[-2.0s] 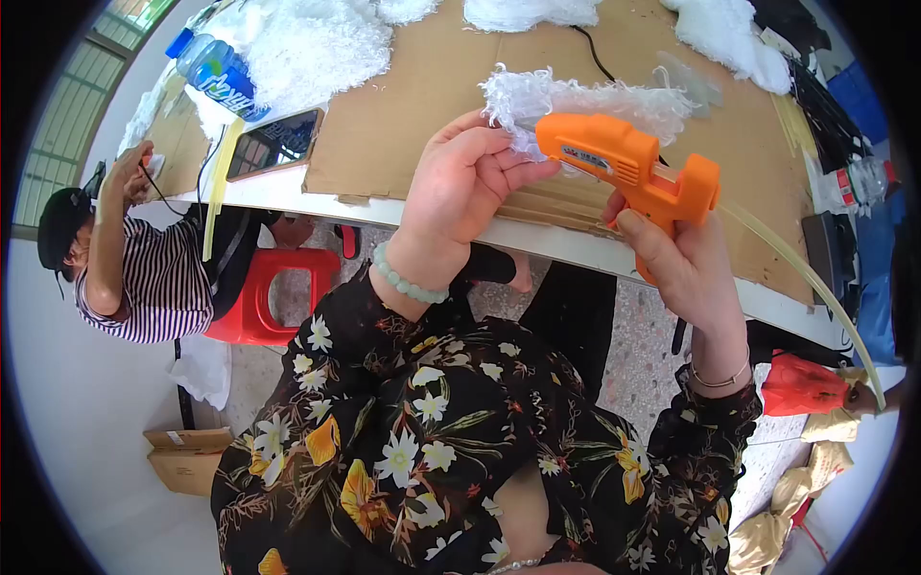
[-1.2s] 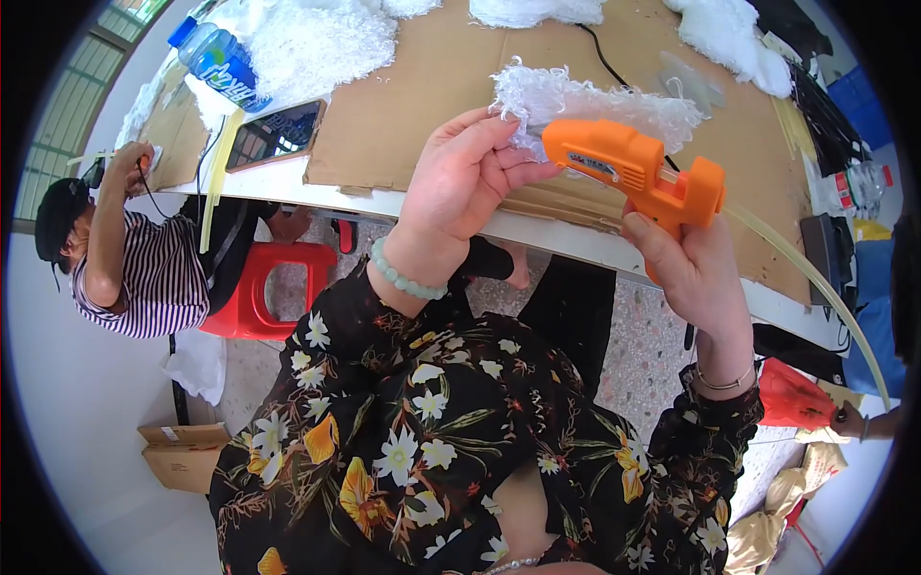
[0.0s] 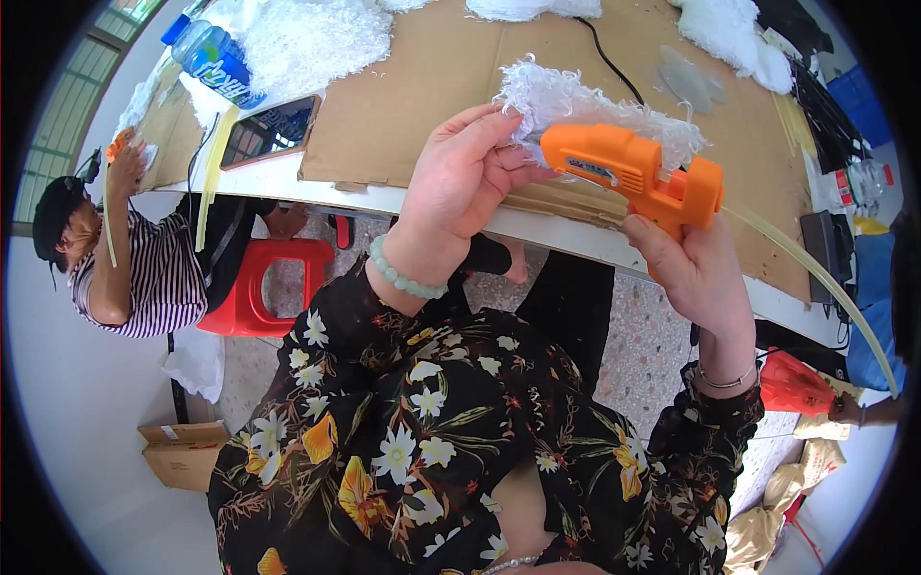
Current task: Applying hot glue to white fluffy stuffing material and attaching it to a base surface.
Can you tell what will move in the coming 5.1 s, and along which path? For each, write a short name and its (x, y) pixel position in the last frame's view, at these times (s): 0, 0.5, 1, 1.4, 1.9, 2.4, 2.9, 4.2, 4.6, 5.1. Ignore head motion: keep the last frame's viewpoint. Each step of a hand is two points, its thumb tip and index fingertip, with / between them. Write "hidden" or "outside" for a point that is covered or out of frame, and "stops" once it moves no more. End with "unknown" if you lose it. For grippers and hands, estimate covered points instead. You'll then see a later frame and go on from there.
orange hot glue gun: (638, 174) (656, 161) (662, 158) (666, 140) (658, 146) (750, 103) (726, 103) (728, 114) (713, 108) (718, 124)
white fluffy fabric piece: (590, 109) (575, 104) (582, 120) (578, 126) (561, 127) (585, 127) (582, 134) (580, 117) (576, 127) (590, 149)
left hand: (505, 112)/(527, 108) (509, 116)/(538, 110) (548, 126)/(567, 122) (546, 123)/(561, 123) (512, 130)/(527, 119) (518, 131)/(530, 117) (522, 131)/(543, 118) (549, 170)/(559, 118) (527, 143)/(543, 119) (536, 113)/(553, 115)
right hand: (631, 226)/(634, 211) (646, 215)/(646, 193) (662, 210)/(661, 190) (661, 188)/(660, 167) (647, 198)/(643, 181) (681, 123)/(712, 92) (656, 127)/(682, 92) (668, 121)/(686, 99) (654, 126)/(672, 99) (662, 141)/(683, 115)

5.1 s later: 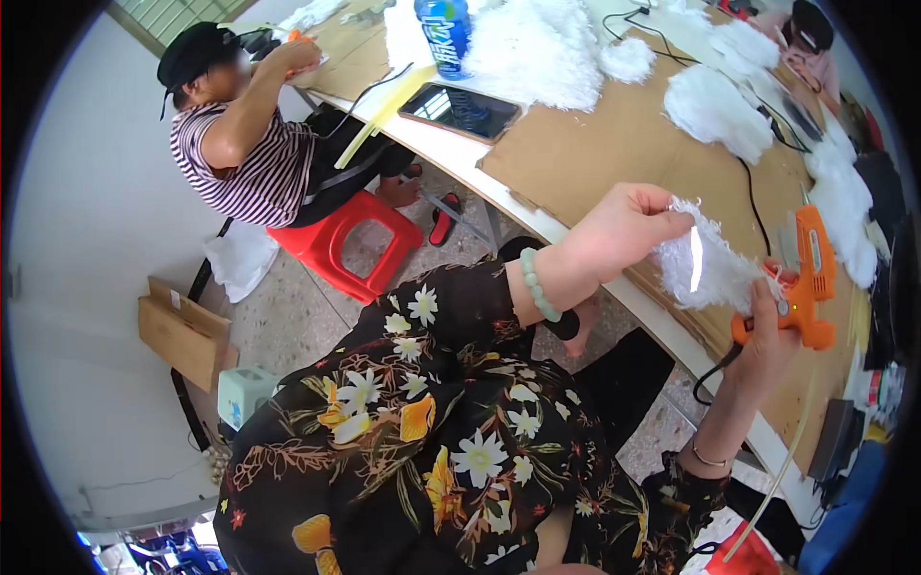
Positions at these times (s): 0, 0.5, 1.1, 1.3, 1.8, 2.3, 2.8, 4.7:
orange hot glue gun: (806, 285) (803, 277) (811, 290) (826, 311) (804, 343) (801, 336) (803, 345) (835, 326)
white fluffy fabric piece: (708, 264) (693, 280) (710, 276) (679, 144) (659, 65) (630, 44) (620, 53) (620, 53)
left hand: (691, 218)/(698, 225) (691, 230)/(699, 230) (677, 230)/(680, 236) (613, 121)/(626, 131) (607, 41)/(614, 52) (603, 22)/(598, 18) (614, 35)/(603, 20) (684, 52)/(676, 41)
right hand: (762, 281)/(783, 267) (753, 287)/(775, 266) (784, 298)/(790, 281) (813, 311)/(811, 288) (787, 341)/(789, 325) (776, 343)/(775, 326) (779, 358)/(775, 341) (813, 327)/(818, 302)

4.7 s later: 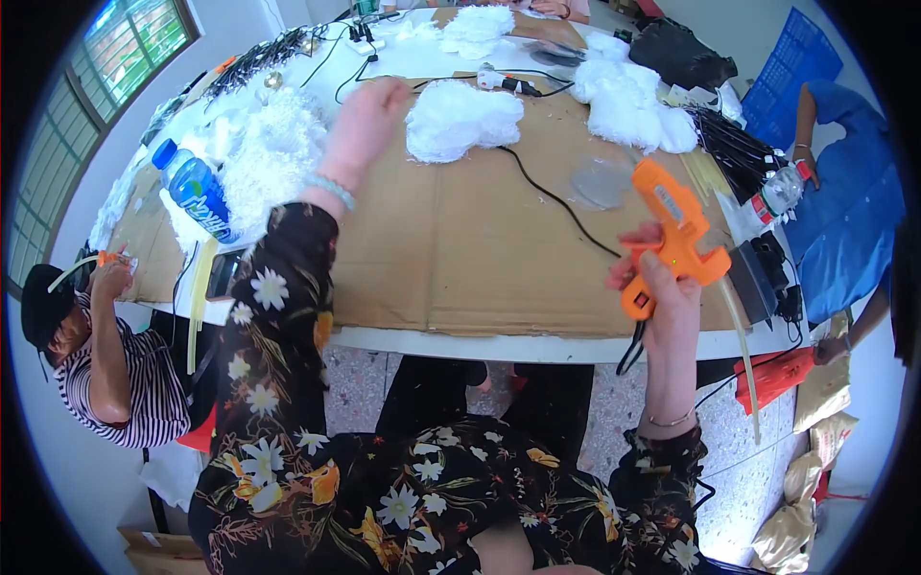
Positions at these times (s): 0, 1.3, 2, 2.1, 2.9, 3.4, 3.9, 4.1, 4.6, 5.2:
orange hot glue gun: (673, 233) (622, 165) (628, 168) (631, 166) (641, 169) (643, 173) (656, 164) (647, 160) stops
white fluffy fabric piece: (460, 119) (473, 117) (463, 114) (469, 116) (473, 284) (473, 280) (467, 248) (486, 241) (487, 248) (475, 246)
left hand: (411, 92)/(402, 84) (459, 118)/(454, 105) (460, 58)/(453, 60) (479, 67)/(471, 68) (438, 332)/(466, 311) (475, 262)/(476, 246) (463, 191)/(463, 179) (505, 266)/(512, 244) (499, 278)/(505, 244) (466, 304)/(473, 261)
right hand: (649, 253)/(644, 224) (615, 179)/(601, 161) (618, 176)/(604, 164) (620, 173)/(607, 161) (625, 163)/(619, 158) (629, 161)/(621, 152) (646, 153)/(637, 146) (643, 160)/(630, 146) (639, 161)/(628, 149) (637, 166)/(624, 153)

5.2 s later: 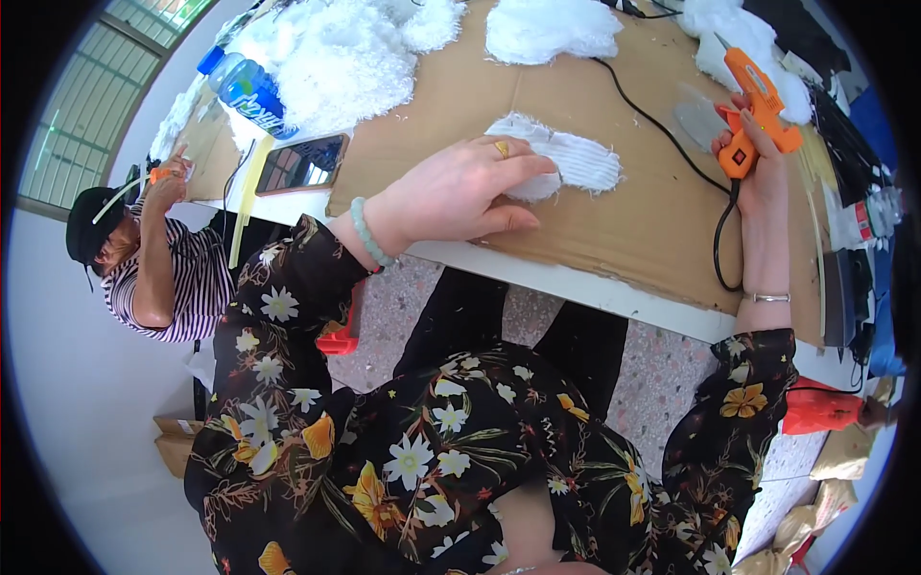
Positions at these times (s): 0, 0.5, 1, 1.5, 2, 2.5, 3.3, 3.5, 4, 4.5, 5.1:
orange hot glue gun: (754, 109) (774, 112) (788, 117) (799, 128) (800, 131) (794, 138) (786, 124) (785, 124) (781, 124) stops
clear plastic sheet piece: hidden hidden hidden (689, 115) (681, 114) (687, 22) (499, 125) (518, 136) stops
left hand: (530, 219)/(545, 172) (527, 241)/(558, 177) (568, 166)/(573, 136) (650, 51)/(656, 51) (685, 104)/(653, 77) (679, 13)/(687, 4) (465, 113)/(483, 97) (481, 121)/(498, 110) (483, 117)/(502, 112) (488, 111)/(505, 104) (483, 121)/(500, 108)
right hand: (745, 111)/(732, 94) (769, 114)/(757, 93) (784, 117)/(765, 95) (792, 123)/(780, 104) (794, 124)/(783, 108) (791, 133)/(781, 118) (773, 119)/(763, 105) (773, 119)/(763, 103) (771, 111)/(763, 99) (769, 117)/(758, 98) (768, 118)/(756, 99)

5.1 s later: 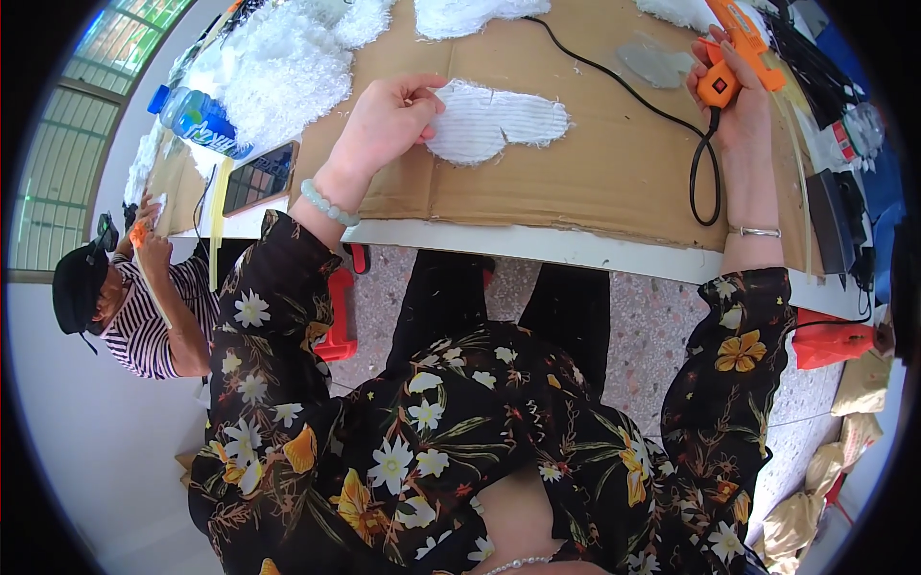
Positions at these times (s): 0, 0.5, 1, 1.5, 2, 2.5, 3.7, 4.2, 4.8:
left hand: (429, 101)/(445, 86) (409, 82)/(408, 85) (265, 178)/(264, 150) (272, 193)/(266, 147) (272, 202)/(272, 145) (274, 203)/(272, 147) (303, 250)/(310, 246) (332, 261)/(335, 263) (324, 260)/(331, 259)

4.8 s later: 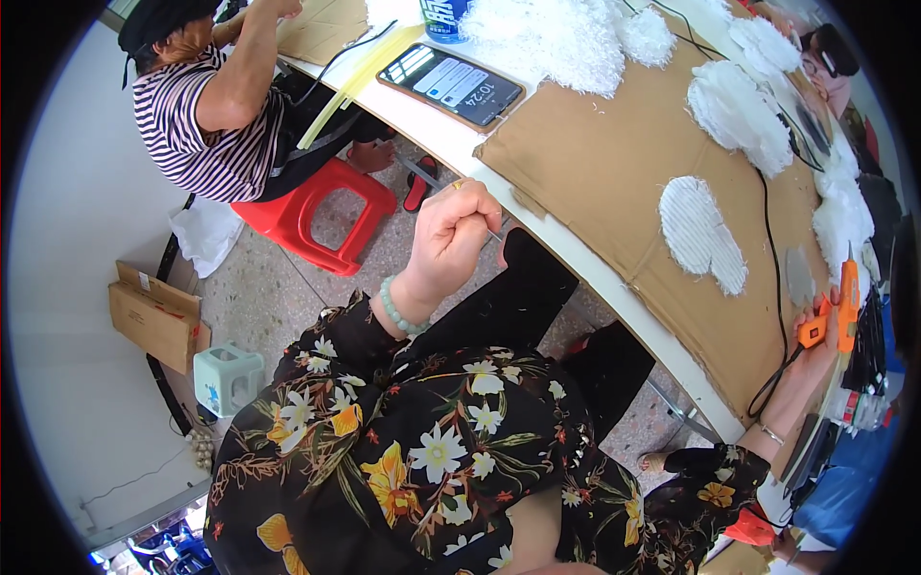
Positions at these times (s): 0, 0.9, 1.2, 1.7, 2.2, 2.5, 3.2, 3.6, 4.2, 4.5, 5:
orange hot glue gun: (840, 308) (834, 305) (836, 307) (833, 305) (829, 306) (812, 277) (716, 207) (709, 207) (733, 206) (780, 217) (809, 259)
left hand: (476, 219)/(489, 227) (590, 215)/(625, 145) (659, 193)/(683, 186) (683, 172)/(686, 161) (673, 224)/(676, 198) (645, 299)/(673, 272) (640, 311)/(667, 280) (643, 312)/(664, 280) (643, 315)/(661, 283) (642, 313)/(674, 281) (662, 259)/(686, 229)
right hand: (832, 308)/(832, 286) (828, 303)/(826, 282) (830, 304)/(828, 283) (827, 302)/(825, 280) (818, 295)/(817, 264) (794, 269)/(793, 240) (694, 248)/(734, 212) (686, 248)/(728, 212) (705, 237)/(738, 222) (752, 239)/(773, 240) (788, 263)/(787, 241)

